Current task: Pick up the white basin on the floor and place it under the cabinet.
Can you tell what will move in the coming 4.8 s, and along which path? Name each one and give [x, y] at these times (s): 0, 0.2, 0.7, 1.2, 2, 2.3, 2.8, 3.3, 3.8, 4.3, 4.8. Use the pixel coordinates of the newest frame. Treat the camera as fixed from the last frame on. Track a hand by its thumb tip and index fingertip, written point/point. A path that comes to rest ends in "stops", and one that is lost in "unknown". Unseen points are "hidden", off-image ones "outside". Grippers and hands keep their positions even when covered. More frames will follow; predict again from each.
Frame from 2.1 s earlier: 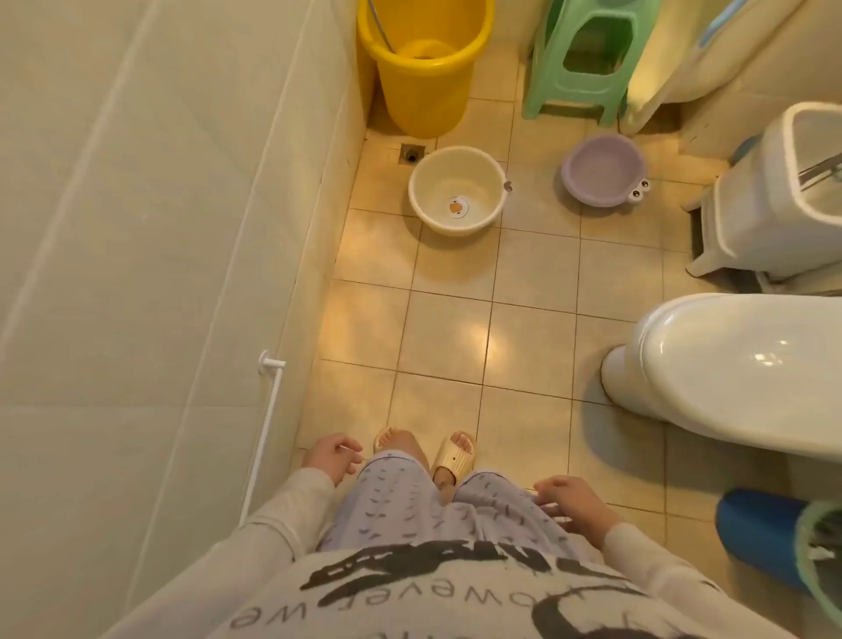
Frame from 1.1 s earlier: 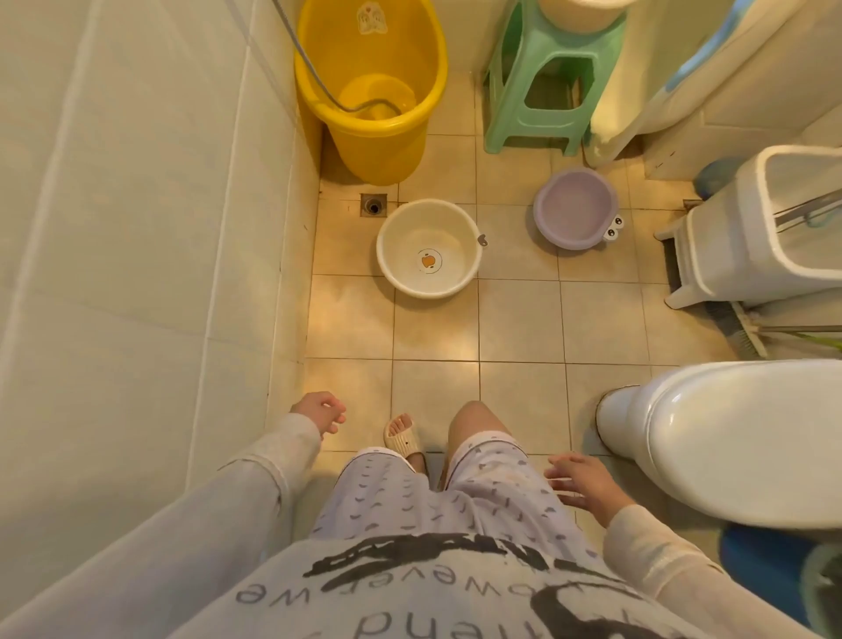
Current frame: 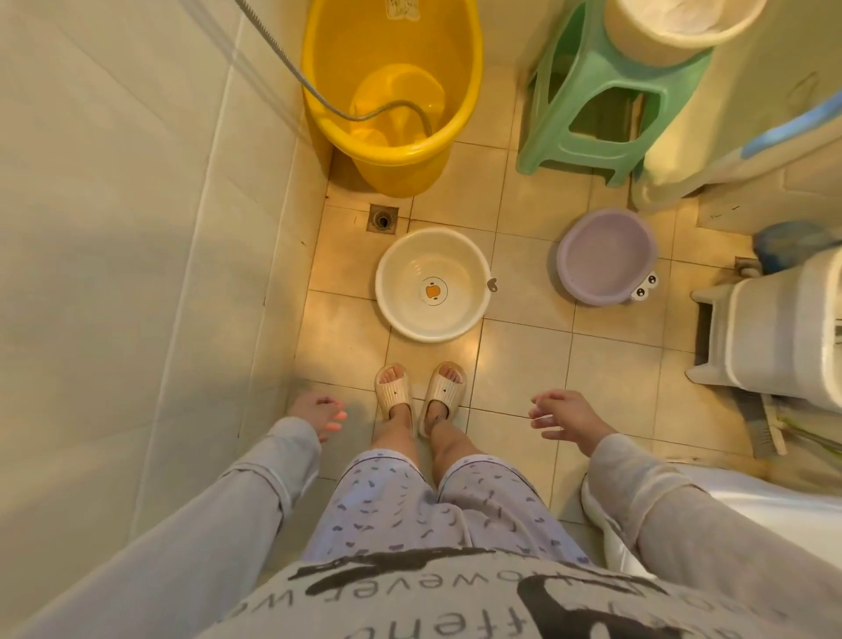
white basin with duck print: [433, 285] [433, 285] [433, 285] [435, 279] [426, 296] [462, 294] [529, 319] [550, 463] outside outside outside
left hand: [334, 407]/[342, 408] [347, 374]/[356, 374] [385, 331]/[390, 331] [390, 310]/[382, 312] [354, 336]/[353, 335] [364, 340]/[362, 332] [407, 318]/[414, 313] [476, 353]/[477, 355] [523, 573]/[531, 582] outside outside
right hand: [538, 403]/[531, 403] [535, 389]/[528, 391] [486, 324]/[485, 328] [468, 320]/[478, 318] [488, 330]/[494, 315] [540, 354]/[547, 337] [583, 414]/[603, 401] [502, 563]/[524, 568] outside outside outside

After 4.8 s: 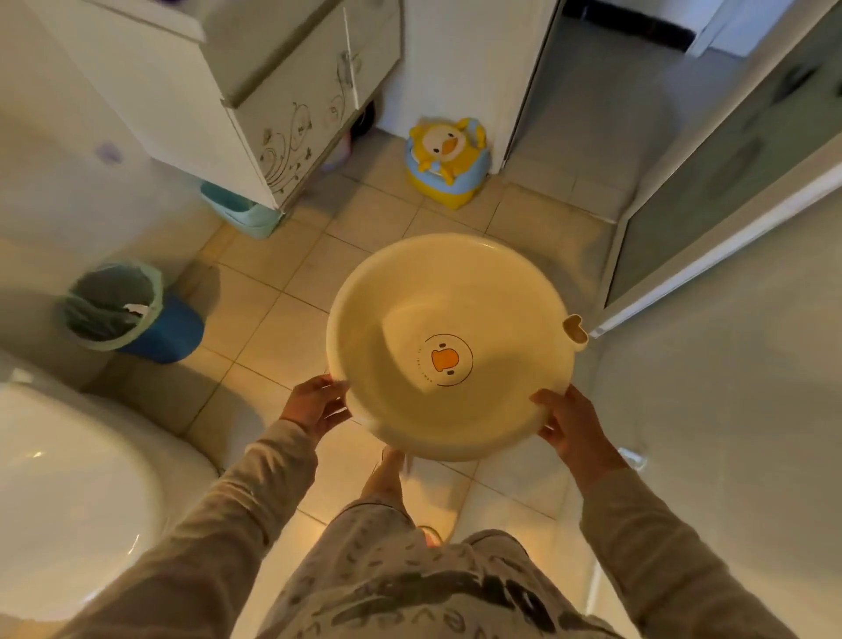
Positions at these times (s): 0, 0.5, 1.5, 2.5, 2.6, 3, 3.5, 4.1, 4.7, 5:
white basin with duck print: [450, 347] [482, 259] [467, 164] [419, 172] [419, 182] [408, 239] [338, 218] [328, 213] [330, 221] [330, 221]
left hand: [348, 388]/[351, 382] [384, 251]/[386, 251] [437, 180]/[435, 178] [409, 189]/[405, 191] [410, 201]/[407, 198] [403, 257]/[400, 260] [347, 246]/[346, 241] [335, 233]/[335, 238] [449, 248]/[451, 249] [455, 219]/[456, 211]
right hand: [530, 396]/[534, 372] [544, 293]/[553, 282] [541, 126]/[534, 122] [463, 121]/[453, 123] [459, 133]/[451, 138] [444, 208]/[438, 208] [378, 199]/[371, 193] [374, 195]/[374, 192] [492, 194]/[488, 195] [496, 152]/[493, 158]

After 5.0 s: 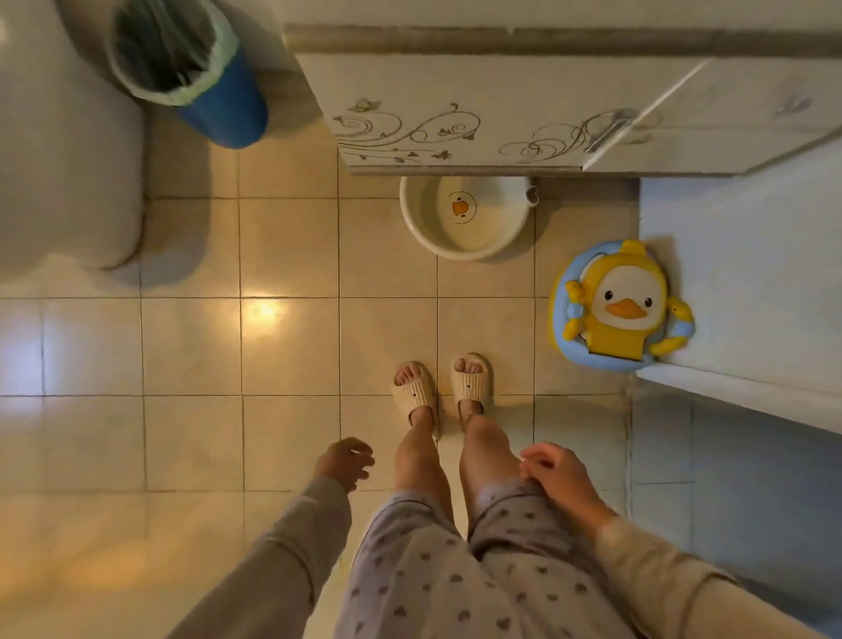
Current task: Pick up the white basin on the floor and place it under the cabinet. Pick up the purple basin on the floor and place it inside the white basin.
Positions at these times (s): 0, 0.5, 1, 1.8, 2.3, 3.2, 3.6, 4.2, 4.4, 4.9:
left hand: [366, 460]/[376, 459] [313, 476]/[323, 463] [408, 638]/[411, 624] outside outside outside outside outside outside outside
right hand: [531, 467]/[521, 462] [599, 381]/[589, 380] [419, 360]/[410, 365] [219, 379]/[224, 382] outside outside outside outside outside outside

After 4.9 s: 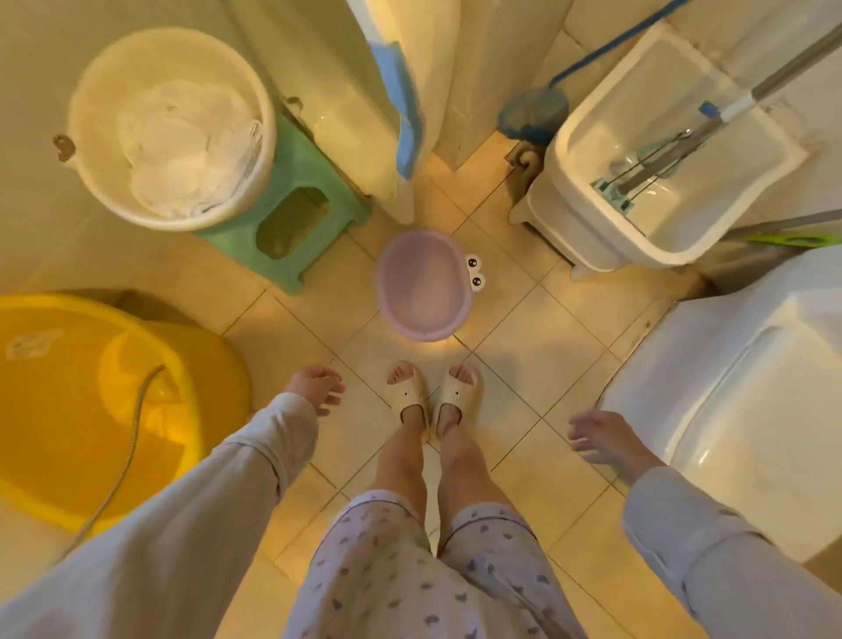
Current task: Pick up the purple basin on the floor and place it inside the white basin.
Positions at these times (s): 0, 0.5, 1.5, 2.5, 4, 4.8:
purple basin with cartoon eyes: [425, 285] [425, 285] [451, 325] [535, 452] outside outside
left hand: [332, 380]/[342, 382] [378, 309]/[385, 311] [391, 349]/[395, 351] [453, 377]/[454, 384] outside outside
right hand: [573, 422]/[567, 424] [482, 329]/[479, 328] [512, 339]/[513, 325] [578, 562]/[603, 544] outside outside

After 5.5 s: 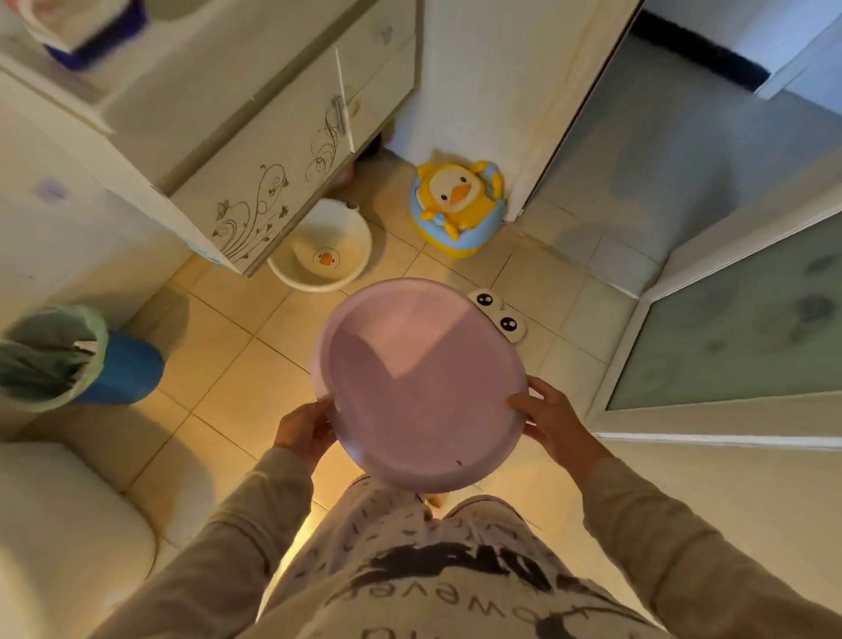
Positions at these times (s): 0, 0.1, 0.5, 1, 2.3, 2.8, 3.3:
purple basin with cartoon eyes: [421, 383] [426, 351] [435, 243] [406, 203] [366, 237] [322, 234] [322, 242]
left hand: [337, 403]/[342, 403] [344, 368]/[350, 369] [357, 262]/[356, 261] [359, 248]/[360, 247] [362, 269]/[358, 268] [329, 268]/[321, 276] [324, 279]/[319, 287]
right hand: [504, 398]/[505, 377] [507, 367]/[507, 347] [513, 254]/[512, 244] [466, 176]/[454, 173] [400, 226]/[397, 222] [355, 234]/[353, 230] [357, 242]/[362, 241]

